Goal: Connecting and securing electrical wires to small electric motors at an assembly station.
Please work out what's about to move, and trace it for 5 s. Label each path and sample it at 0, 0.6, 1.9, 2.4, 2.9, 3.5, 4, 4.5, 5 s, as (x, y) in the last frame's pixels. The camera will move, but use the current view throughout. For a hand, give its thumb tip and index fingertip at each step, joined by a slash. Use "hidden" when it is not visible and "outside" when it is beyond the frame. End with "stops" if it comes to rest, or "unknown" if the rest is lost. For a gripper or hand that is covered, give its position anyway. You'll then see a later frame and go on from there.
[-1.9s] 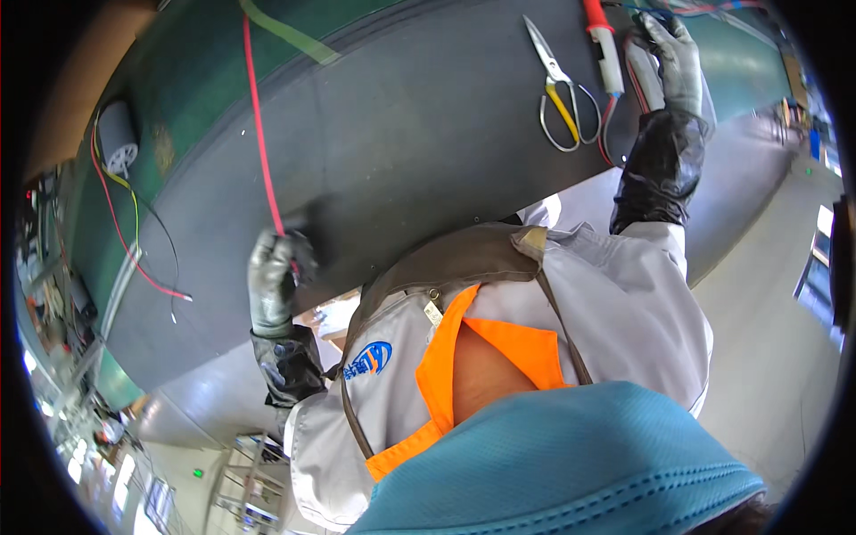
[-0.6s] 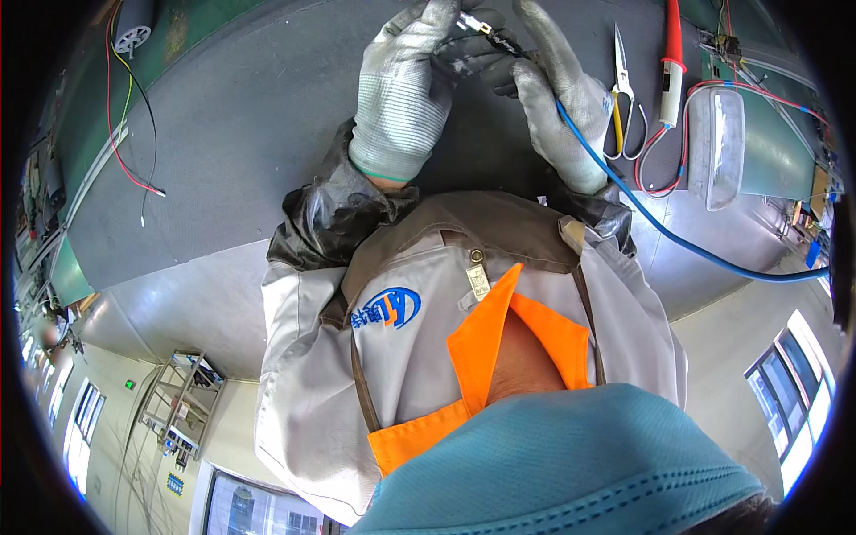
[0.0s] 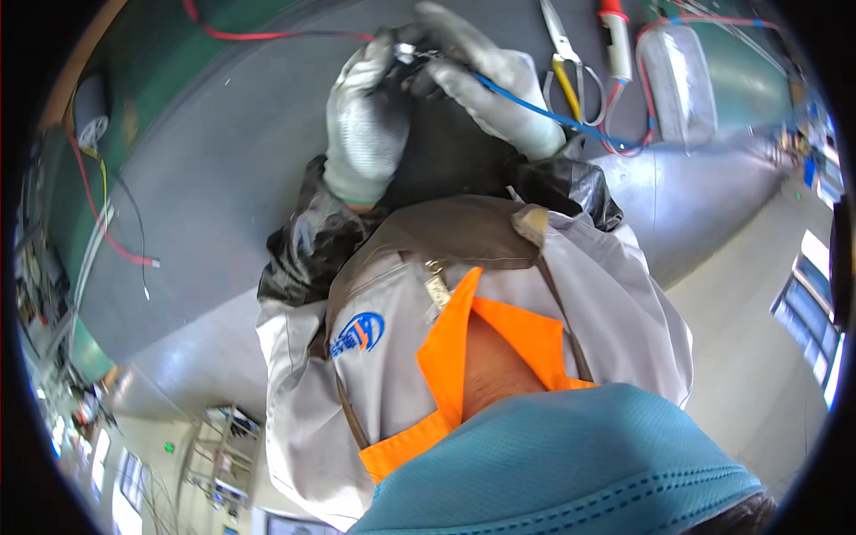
gray cylindrical motor with wires: hidden hidden hidden hidden outside (422, 138) (371, 124) (386, 121) (430, 125)
red and white test probe: (614, 16) outside outside hidden hidden (620, 26) stops
blue test cable with clip: (522, 103) (563, 84) (665, 16) stops
red motor lead wire: (274, 36) (244, 59) (100, 117) (112, 106) stops
left hand: (376, 43)/(413, 30) (375, 52)/(400, 42) (194, 130)/(194, 136) (397, 16)/outside (434, 6)/outside (381, 70)/(370, 18) (297, 71)/(307, 102) (322, 62)/(309, 79) (378, 75)/(361, 81)
right hand: (435, 74)/(420, 16) outside (639, 7)/outside unknown

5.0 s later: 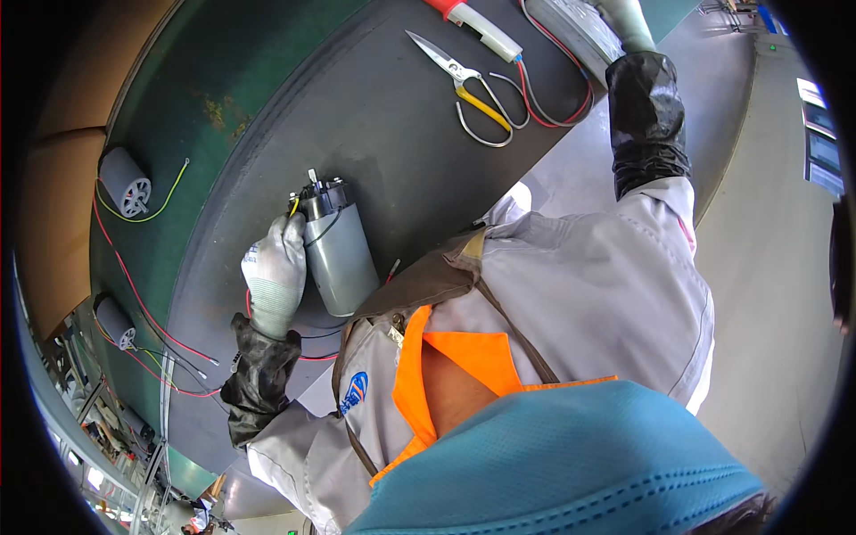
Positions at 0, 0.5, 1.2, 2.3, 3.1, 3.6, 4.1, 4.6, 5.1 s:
gray cylindrical motor with wires: (337, 250) (338, 253) (322, 282) (344, 258) (358, 245) (356, 262) (351, 250) (352, 246) (357, 238)
yellow-handled scissors: (461, 76) (461, 76) (461, 76) (461, 76) (461, 76) (461, 76) (443, 84) (466, 149) (382, 197)
white zip tie: hidden (497, 82) (304, 247) (339, 187) (337, 166) (355, 207) (323, 150) (331, 181) (334, 172)
left hand: (295, 218)/(291, 221) (290, 229)/(294, 246) (281, 235)/(295, 233) (312, 188)/(314, 176) (323, 206)/(311, 195) (341, 215)/(335, 213) (325, 206)/(320, 188) (269, 171)/(289, 147) (259, 149)/(281, 136)
right hand: outside (503, 54)/(483, 49) (333, 246)/(313, 256) (318, 186)/(295, 173) (329, 116)/(334, 122) (343, 166)/(347, 180) (453, 108)/(446, 83) (511, 175)/(482, 137) (417, 198)/(400, 156)

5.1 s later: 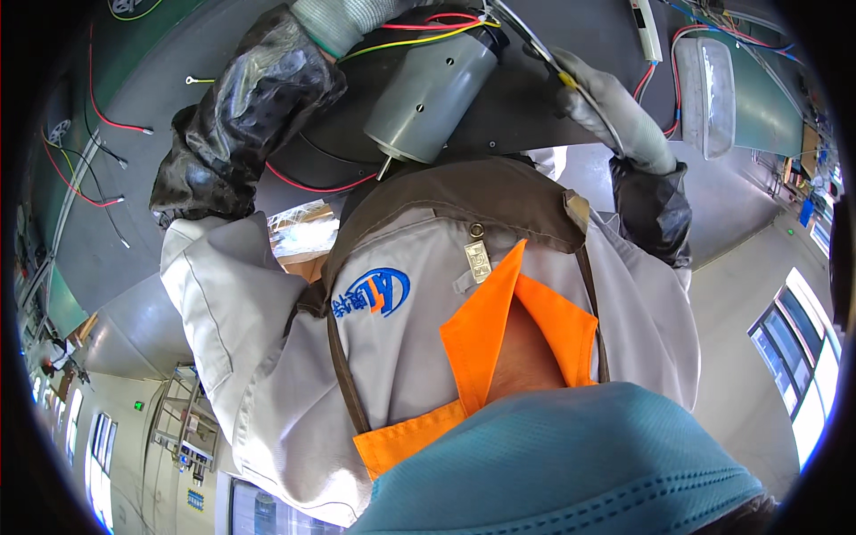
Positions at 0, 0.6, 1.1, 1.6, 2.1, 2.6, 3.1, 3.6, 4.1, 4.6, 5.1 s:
gray cylindrical motor with wires: (432, 94) (413, 98) (430, 68) hidden hidden hidden hidden hidden hidden hidden hidden
yellow-handled scissors: (556, 67) (574, 39) (607, 44) stops
blue test cable with clip: (719, 26) (719, 26) (719, 26) (719, 26) hidden (693, 159) (620, 190) (613, 161) (599, 110) (592, 85) (578, 87)
white zip tie: (484, 12) (220, 228) hidden hidden hidden hidden hidden hidden hidden hidden hidden
left hand: outside (247, 224)/(256, 212) (430, 97)/(402, 17) outside (308, 200)/(313, 194) outside outside outside outside outside outside
right hand: (561, 99)/(542, 56) (585, 66)/(594, 33) (458, 54)/(450, 82) outside outside (550, 42)/outside (538, 42)/outside (521, 29)/outside (497, 11)/outside (496, 19)/outside (490, 20)/outside

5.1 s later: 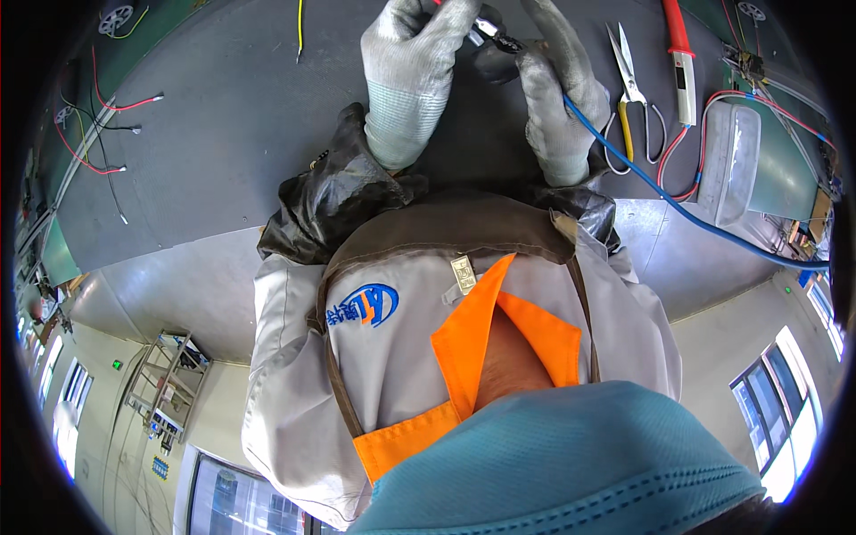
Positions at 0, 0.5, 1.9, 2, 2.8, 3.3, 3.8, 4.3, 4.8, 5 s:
gray cylindrical motor with wires: hidden hidden hidden hidden hidden hidden outside (482, 150) (466, 147) (460, 99)
red and white test probe: (681, 52) (685, 56) (692, 86) stops
blue test cable with clip: (609, 144) (629, 82) (644, 111) (638, 138) (714, 88) (736, 74) stops
left hand: outside/(465, 11) outside/(436, 10) (429, 2)/(454, 24) (435, 4)/(450, 24) (517, 16)/outside (535, 10)/outside outside (427, 61)/(443, 35) (338, 45)/(337, 92) (335, 43)/(314, 101)
right hand: (532, 56)/(548, 10) (675, 72)/(702, 47) (587, 121)/(597, 46) (554, 133)/(534, 71) unknown

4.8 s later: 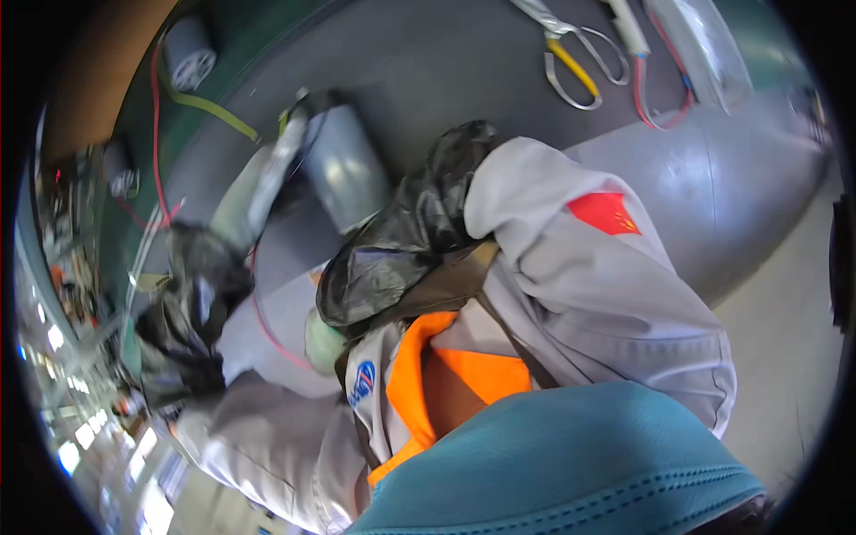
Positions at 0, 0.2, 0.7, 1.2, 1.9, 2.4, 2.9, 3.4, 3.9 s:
gray cylindrical motor with wires: (341, 163) (300, 140) (350, 157) (328, 153) (306, 189) (336, 171) (347, 167) (348, 149) (383, 160)
white zip tie: hidden hidden hidden (569, 7) (314, 159) (337, 103) (352, 93) (370, 76) (427, 109)
left hand: (270, 135)/(294, 165) (267, 135)/(275, 179) (292, 121)/(298, 162) (304, 128)/(306, 160) (280, 145)/(299, 140) (326, 119)/(325, 111) (332, 104)/(322, 79) (342, 120)/(331, 101) (394, 132)/(397, 114)
right hand: (333, 358)/(325, 344) (347, 219)/(329, 204) outside outside (349, 143)/(328, 133) (329, 88)/(317, 53) (351, 70)/(341, 64) (359, 39)/(368, 39) (434, 69)/(424, 89)

